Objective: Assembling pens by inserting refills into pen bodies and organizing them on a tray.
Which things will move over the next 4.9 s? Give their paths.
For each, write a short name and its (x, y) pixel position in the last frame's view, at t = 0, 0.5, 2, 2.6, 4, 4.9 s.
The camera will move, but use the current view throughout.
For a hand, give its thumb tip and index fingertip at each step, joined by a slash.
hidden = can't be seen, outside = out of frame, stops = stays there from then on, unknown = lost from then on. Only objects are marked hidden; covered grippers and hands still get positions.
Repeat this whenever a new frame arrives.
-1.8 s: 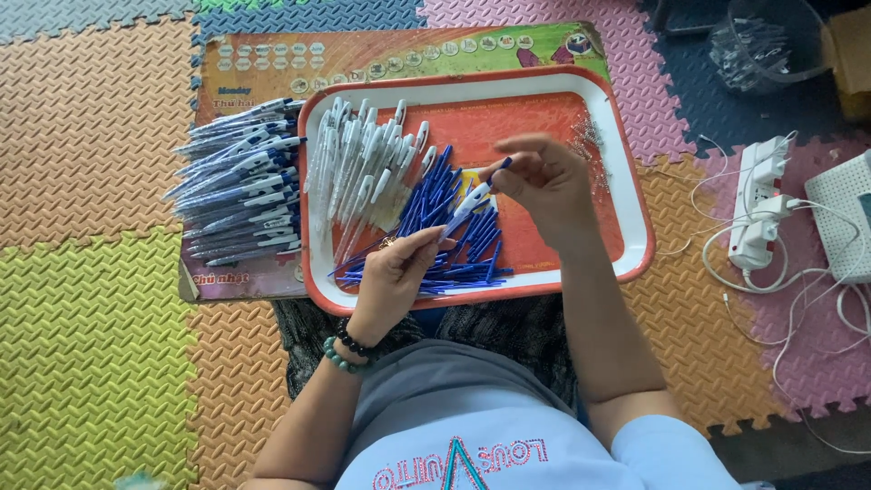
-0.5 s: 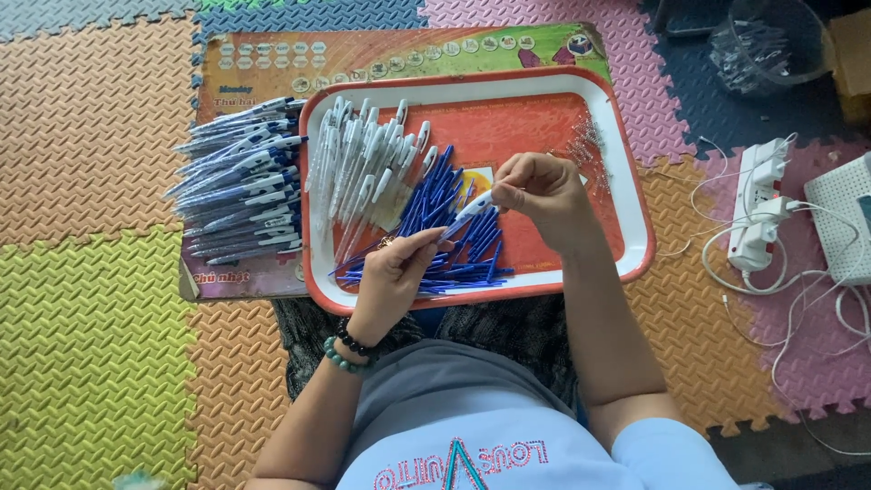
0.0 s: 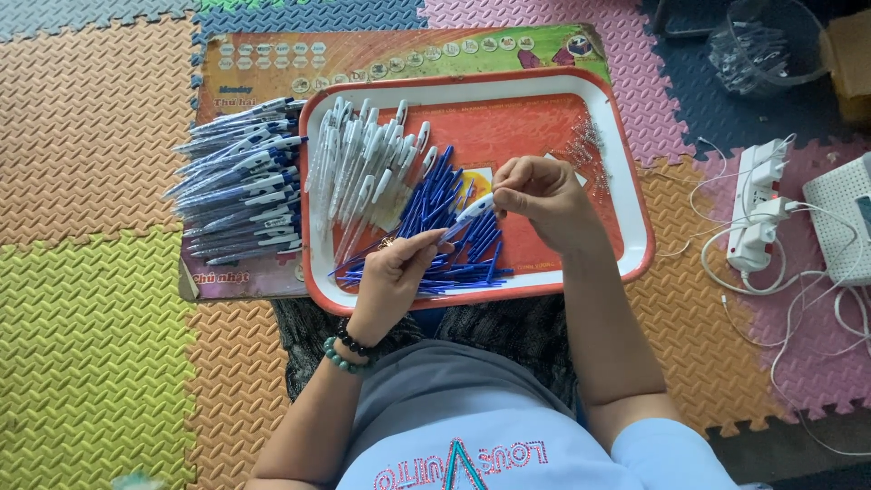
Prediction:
white and clear pen body: (464, 219) (412, 189) hidden hidden hidden hidden
small metal spring: hidden hidden hidden (541, 161) (456, 189) hidden
left hand: (430, 250)/(444, 231) (374, 227)/(386, 212) (397, 245)/(395, 240) (368, 220)/(359, 206) (421, 230)/(431, 209) (414, 242)/(416, 211)
right hand: (492, 196)/(501, 195) (499, 186)/(498, 161) (560, 177)/(563, 173) (540, 171)/(541, 164) (462, 193)/(461, 188) (497, 195)/(504, 198)

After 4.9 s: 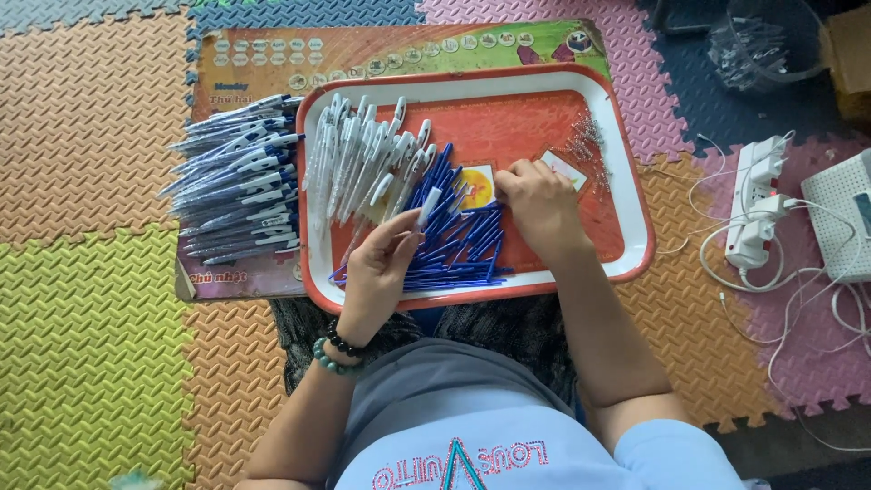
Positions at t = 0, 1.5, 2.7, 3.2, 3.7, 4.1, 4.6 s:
white and clear pen body: (421, 222) (450, 222) stops
blue pen refill: hidden (469, 196) (494, 181) (478, 189) (475, 190) (468, 198) (461, 204)
left hand: (415, 240)/(418, 208) (431, 250)/(440, 224) stops
right hand: (498, 193)/(506, 195) (486, 180)/(491, 169) (509, 175)/(507, 170) (494, 172)/(501, 156) (487, 173)/(486, 154) (475, 181)/(481, 163) (470, 185)/(472, 174)

